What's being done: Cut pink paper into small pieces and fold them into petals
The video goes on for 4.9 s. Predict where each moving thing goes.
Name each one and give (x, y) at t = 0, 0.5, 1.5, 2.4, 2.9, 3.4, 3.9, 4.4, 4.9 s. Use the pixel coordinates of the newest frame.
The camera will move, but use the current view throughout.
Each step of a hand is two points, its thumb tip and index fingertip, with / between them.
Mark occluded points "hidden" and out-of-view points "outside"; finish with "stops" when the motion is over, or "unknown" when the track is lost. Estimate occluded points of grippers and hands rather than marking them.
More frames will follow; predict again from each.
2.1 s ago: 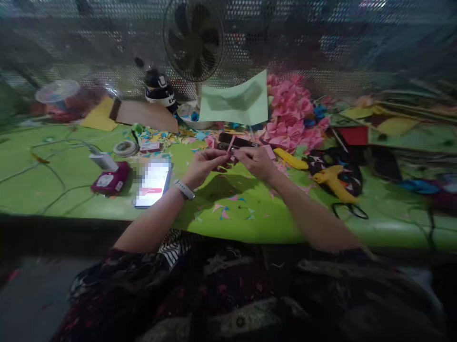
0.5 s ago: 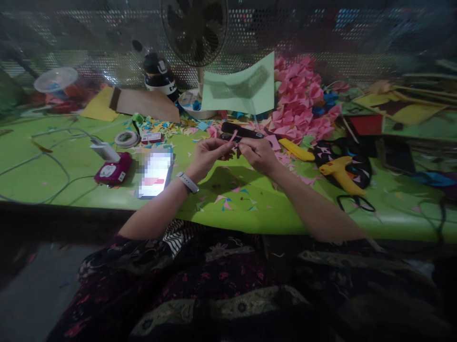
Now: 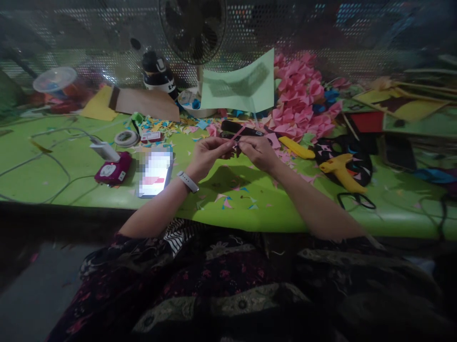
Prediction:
thin pink paper strip: (238, 134) (238, 134) (224, 125) (227, 128) (225, 128) (226, 128) (227, 130) (226, 131) (225, 133)
left hand: (237, 141)/(233, 145) (237, 140)/(232, 144) (224, 129)/(216, 142) (226, 134)/(220, 140) (226, 134)/(221, 135) stops
right hand: (237, 143)/(245, 154) (238, 143)/(246, 152) (228, 147)/(226, 143) (227, 148)/(225, 145) (230, 144)/(227, 150) (233, 142)/(228, 145) (230, 144)/(224, 142) (230, 145)/(224, 140) (232, 141)/(225, 144)

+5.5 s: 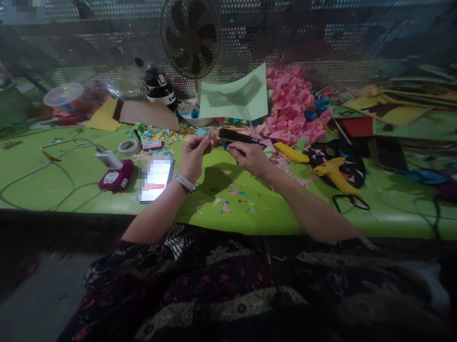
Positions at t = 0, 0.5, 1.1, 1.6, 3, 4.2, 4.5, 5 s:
thin pink paper strip: (211, 136) (214, 136) (212, 137) (213, 137) (224, 155) hidden hidden hidden
small dark scissors: (227, 146) (229, 148) (229, 148) (228, 145) (231, 151) hidden hidden (258, 145)
green and pink folded paper flower: (268, 152) (268, 152) (268, 152) (268, 152) (268, 152) (238, 149) (234, 149) (231, 148)
left hand: (213, 133)/(209, 141) (215, 136)/(212, 141) (214, 135)/(211, 141) (215, 135)/(212, 143) (226, 158)/(227, 159) (234, 156)/(233, 155) (232, 157)/(226, 146) (227, 153)/(227, 150)
right hand: (228, 150)/(224, 151) (226, 153)/(228, 151) (224, 149)/(229, 159) (226, 145)/(231, 157) (231, 157)/(229, 159) (240, 151)/(241, 149) (236, 150)/(237, 148) (234, 156)/(234, 159)

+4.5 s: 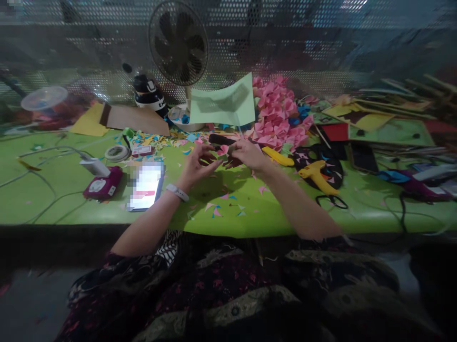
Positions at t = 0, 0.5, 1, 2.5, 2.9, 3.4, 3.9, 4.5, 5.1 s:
green and pink folded paper flower: (224, 155) (220, 154) (218, 154) (219, 154) (218, 149) (207, 147) (209, 147) stops
yellow hot glue gun: (316, 174) (316, 174) (316, 174) (328, 144) (266, 136) (236, 148) (237, 154) stops
left hand: (221, 162)/(216, 151) (217, 159)/(217, 156) (221, 158)/(212, 158) (220, 158)/(212, 159) (217, 151)/(208, 154) (213, 150)/(205, 154) (215, 151)/(205, 154) stops
right hand: (226, 155)/(227, 153) (223, 161)/(224, 164) (219, 157)/(225, 162) (310, 154)/(313, 150) (252, 142)/(247, 144) (226, 159)/(230, 163) (224, 165)/(232, 168) (223, 165)/(230, 166) (223, 165)/(233, 169)

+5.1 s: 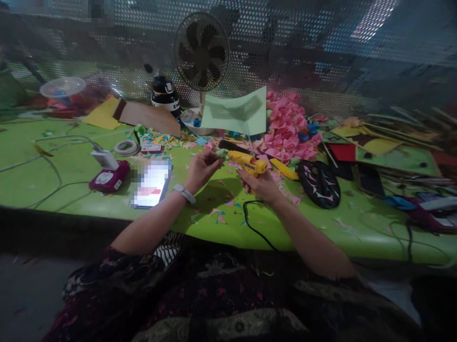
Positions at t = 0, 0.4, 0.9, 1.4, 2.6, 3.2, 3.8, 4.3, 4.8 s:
green and pink folded paper flower: (222, 154) (222, 154) (222, 155) (222, 155) (222, 154) (225, 156) (225, 156) (213, 143) (216, 142)
yellow hot glue gun: (250, 163) (249, 164) (250, 164) (249, 164) (248, 165) (290, 169) (331, 189) (328, 191) (325, 194)
left hand: (224, 159)/(217, 160) (225, 160)/(218, 161) (226, 161)/(218, 161) (226, 161)/(218, 162) (224, 160)/(217, 161) (225, 161)/(219, 161) (226, 161)/(218, 161) (214, 145)/(207, 148) (215, 145)/(210, 149)
right hand: (234, 172)/(242, 176) (233, 172)/(240, 174) (232, 173)/(240, 175) (232, 172)/(238, 173) (231, 177)/(239, 177) (284, 180)/(293, 176) (324, 198)/(327, 192) (286, 175)/(283, 175) (235, 172)/(233, 173)

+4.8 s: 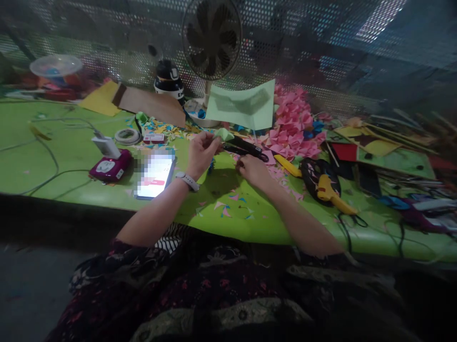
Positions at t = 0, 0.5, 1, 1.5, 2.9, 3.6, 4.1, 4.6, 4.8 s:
green and pink folded paper flower: (224, 135) (226, 141) (229, 146) (236, 150) (235, 150) (234, 150) (234, 151) stops
left hand: (222, 137)/(217, 141) (224, 143)/(219, 145) (229, 152)/(223, 150) (235, 158)/(228, 153) (235, 158)/(226, 152) (235, 159)/(226, 152) (234, 157)/(226, 154) (236, 162)/(231, 160) (236, 163)/(232, 160)
right hand: (240, 167)/(237, 168) (240, 165)/(236, 166) (234, 164)/(237, 163) (237, 159)/(240, 159) (234, 161)/(236, 161) (235, 160)/(232, 161) (236, 160)/(233, 161) (237, 155)/(238, 159) (237, 155)/(239, 159)

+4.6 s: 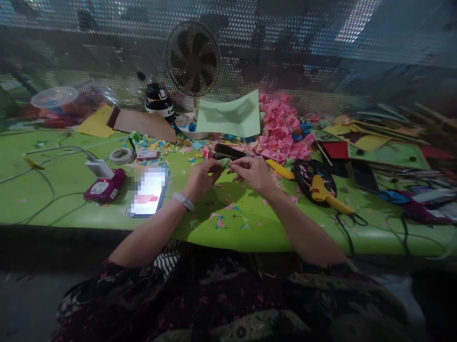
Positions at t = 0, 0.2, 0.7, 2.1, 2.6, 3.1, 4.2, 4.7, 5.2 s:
green and pink folded paper flower: (224, 163) (224, 164) (224, 164) (224, 165) (226, 159) (228, 153) (282, 98) (271, 96) hidden
left hand: (226, 171)/(222, 170) (226, 173)/(222, 170) (223, 173)/(223, 172) (224, 173)/(223, 174) (222, 167)/(221, 167) (215, 165)/(214, 159) (226, 164)/(218, 170) (232, 180)/(228, 185) (230, 181)/(227, 186)
right hand: (226, 165)/(228, 168) (225, 165)/(228, 168) (225, 165)/(229, 169) (232, 165)/(229, 157) (239, 158)/(237, 152) (237, 157)/(232, 156) (288, 111)/(286, 108) (266, 99)/(268, 97) (210, 146)/(212, 145)

